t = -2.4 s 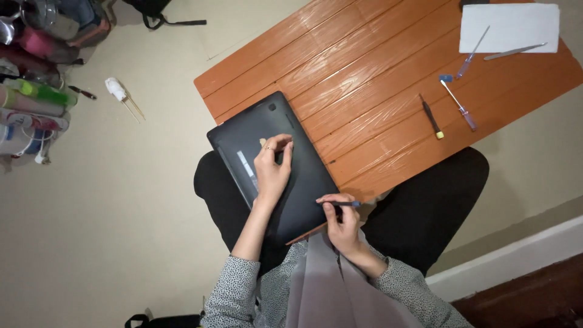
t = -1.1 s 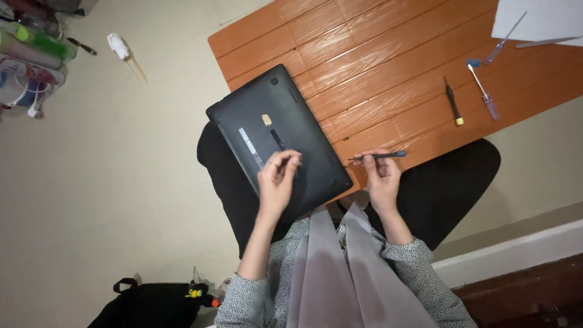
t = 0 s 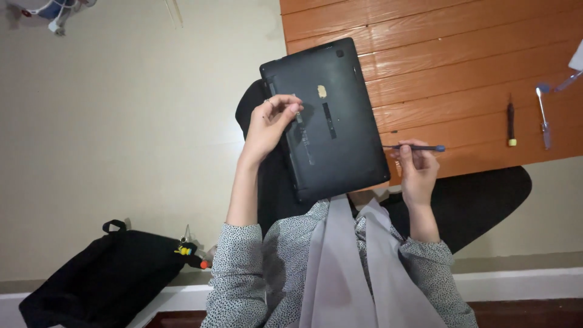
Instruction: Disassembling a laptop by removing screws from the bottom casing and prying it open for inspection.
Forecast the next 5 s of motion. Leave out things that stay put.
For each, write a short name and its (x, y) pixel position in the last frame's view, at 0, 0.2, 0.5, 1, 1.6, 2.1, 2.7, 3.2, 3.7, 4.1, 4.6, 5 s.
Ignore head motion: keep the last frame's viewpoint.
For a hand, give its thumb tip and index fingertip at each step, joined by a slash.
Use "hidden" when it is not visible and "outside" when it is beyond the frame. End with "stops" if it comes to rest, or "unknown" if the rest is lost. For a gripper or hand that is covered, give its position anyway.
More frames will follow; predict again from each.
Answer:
black screwdriver with blue cap: (416, 148) (417, 149) (414, 150) (414, 148) (412, 143) (411, 142) (411, 142) (413, 133) (410, 128) (408, 124) (406, 126) (401, 114)
left hand: (296, 107)/(298, 101) (291, 116)/(291, 108) (339, 142)/(343, 140) (378, 135)/(381, 134) (382, 134)/(380, 134) (379, 134)/(379, 131) (376, 133)/(364, 108) (372, 123)/(357, 103) (369, 120)/(358, 97) (363, 121)/(358, 98) (365, 123)/(360, 101) (370, 127)/(375, 117)
right hand: (404, 144)/(404, 142) (400, 146)/(400, 143) (399, 148)/(401, 143) (401, 148)/(409, 141) (396, 143)/(403, 136) (397, 140)/(403, 134) (397, 140)/(404, 133) (400, 131)/(401, 127) (400, 125)/(402, 121) (396, 122)/(398, 119) (391, 124)/(393, 122) (386, 116)/(396, 125)

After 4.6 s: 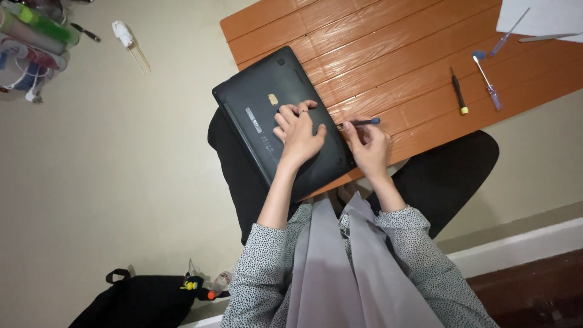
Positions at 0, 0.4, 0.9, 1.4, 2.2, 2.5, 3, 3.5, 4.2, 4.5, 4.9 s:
black screwdriver with blue cap: (359, 122) (350, 113) (338, 113) (337, 120) (342, 114) (344, 118) (341, 115) (347, 120) stops
left hand: (324, 127)/(313, 108) (327, 130)/(329, 120) (331, 127)/(330, 126) (330, 128)/(331, 127) (332, 129)/(333, 109) (331, 130)/(334, 110) (331, 130)/(333, 107) (333, 130)/(333, 112) (332, 129)/(338, 111) (330, 131)/(342, 113) (336, 129)/(333, 128)
right hand: (345, 123)/(346, 121) (337, 118)/(348, 123) (327, 121)/(337, 116) (331, 125)/(336, 121) (328, 128)/(334, 121) (331, 121)/(335, 120) (333, 122)/(340, 122) (331, 125)/(337, 122) stops

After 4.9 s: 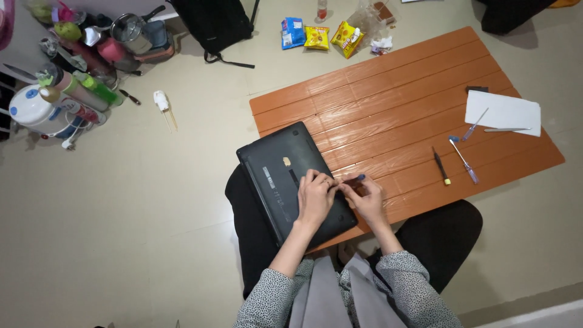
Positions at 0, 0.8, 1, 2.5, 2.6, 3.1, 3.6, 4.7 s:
black screwdriver with blue cap: (351, 180) (351, 180) (351, 181) (355, 178) (354, 179) (381, 169) (379, 168) (375, 167)
left hand: (339, 188)/(337, 187) (340, 194)/(338, 179) (334, 188)/(336, 179) (320, 176)/(327, 166) (322, 178)/(330, 169) (322, 136)/(319, 139) (322, 120)/(315, 117) (318, 123)/(309, 119)
right hand: (336, 185)/(342, 181) (337, 182)/(340, 181) (335, 184)/(341, 181) (341, 182)/(348, 178) (337, 184)/(342, 181) (367, 168)/(368, 168) (363, 168)/(365, 168) (362, 168)/(363, 166)

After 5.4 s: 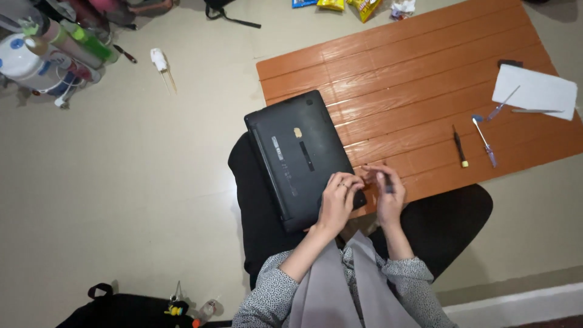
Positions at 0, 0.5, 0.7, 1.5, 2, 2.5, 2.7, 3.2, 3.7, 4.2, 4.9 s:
black screwdriver with blue cap: (387, 182) (385, 195) (388, 198) (383, 204) (381, 209) (373, 219) (364, 217) (370, 217) (390, 216) (396, 203) (390, 203)
left hand: (361, 184)/(363, 185) (363, 190)/(359, 176) (363, 195)/(363, 181) (354, 196)/(355, 193) (353, 195)/(354, 193) (354, 194)/(355, 191) (354, 194)/(355, 190) (354, 192)/(355, 189) (354, 191)/(355, 189) (357, 199)/(358, 192) (355, 195)/(356, 192)
right hand: (378, 172)/(372, 166) (363, 195)/(374, 199) (366, 199)/(374, 204) (362, 200)/(376, 212) (367, 200)/(371, 213) (369, 210)/(368, 220) (359, 221)/(359, 222) (364, 225)/(364, 225) (373, 210)/(383, 219) (381, 200)/(379, 193) (373, 203)/(378, 197)

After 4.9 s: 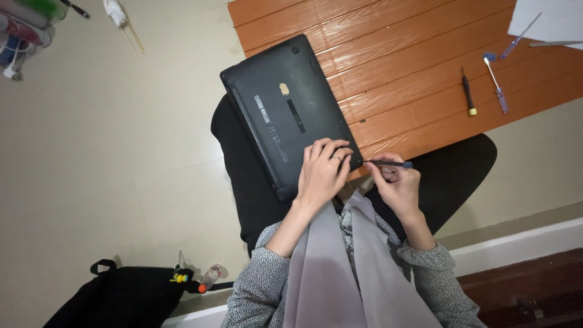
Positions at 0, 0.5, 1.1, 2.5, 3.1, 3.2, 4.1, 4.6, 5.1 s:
black screwdriver with blue cap: (388, 163) (383, 161) (380, 159) (374, 165) stops
left hand: (349, 157)/(351, 153) (350, 158)/(351, 154) (351, 161)/(352, 157) (364, 166)/(365, 149) (367, 169)/(367, 146) (363, 164)/(366, 144) (364, 167)/(366, 142) (362, 164)/(367, 143) (362, 165)/(363, 162)
right hand: (369, 165)/(374, 157) (363, 161)/(370, 165) (360, 160)/(370, 168) (376, 169)/(381, 164) (372, 166)/(382, 166) (372, 165)/(382, 167) (371, 168)/(378, 167) (369, 168)/(375, 162) (372, 169)/(378, 166)

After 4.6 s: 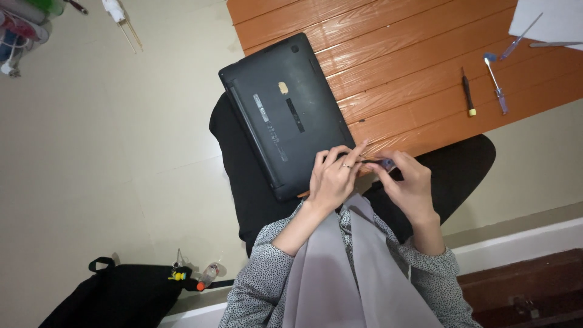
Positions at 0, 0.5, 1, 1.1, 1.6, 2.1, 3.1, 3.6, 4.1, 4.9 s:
black ASUS laptop: (290, 116) (290, 116) (290, 116) (290, 116) (290, 116) (290, 116) (287, 110) (286, 133) (300, 153) (355, 140)
black screwdriver with blue cap: (375, 162) (375, 163) (374, 165) (373, 163) (377, 161) (393, 148) (407, 103) stops
left hand: (361, 162)/(366, 141) (361, 163)/(362, 160) (352, 167)/(362, 159) (352, 167)/(363, 157) (362, 161)/(360, 160) (357, 158)/(362, 150) (244, 117)/(223, 110) (245, 123)/(244, 137) (249, 140)/(256, 134) (200, 156)/(214, 125)
right hand: (368, 166)/(374, 160) (372, 167)/(377, 164) (366, 167)/(374, 165) (363, 167)/(370, 160) (370, 165)/(375, 160) (386, 149)/(389, 147) (302, 197)/(308, 153) (306, 193)/(300, 167) (342, 193)/(333, 175) (456, 131)/(431, 141)

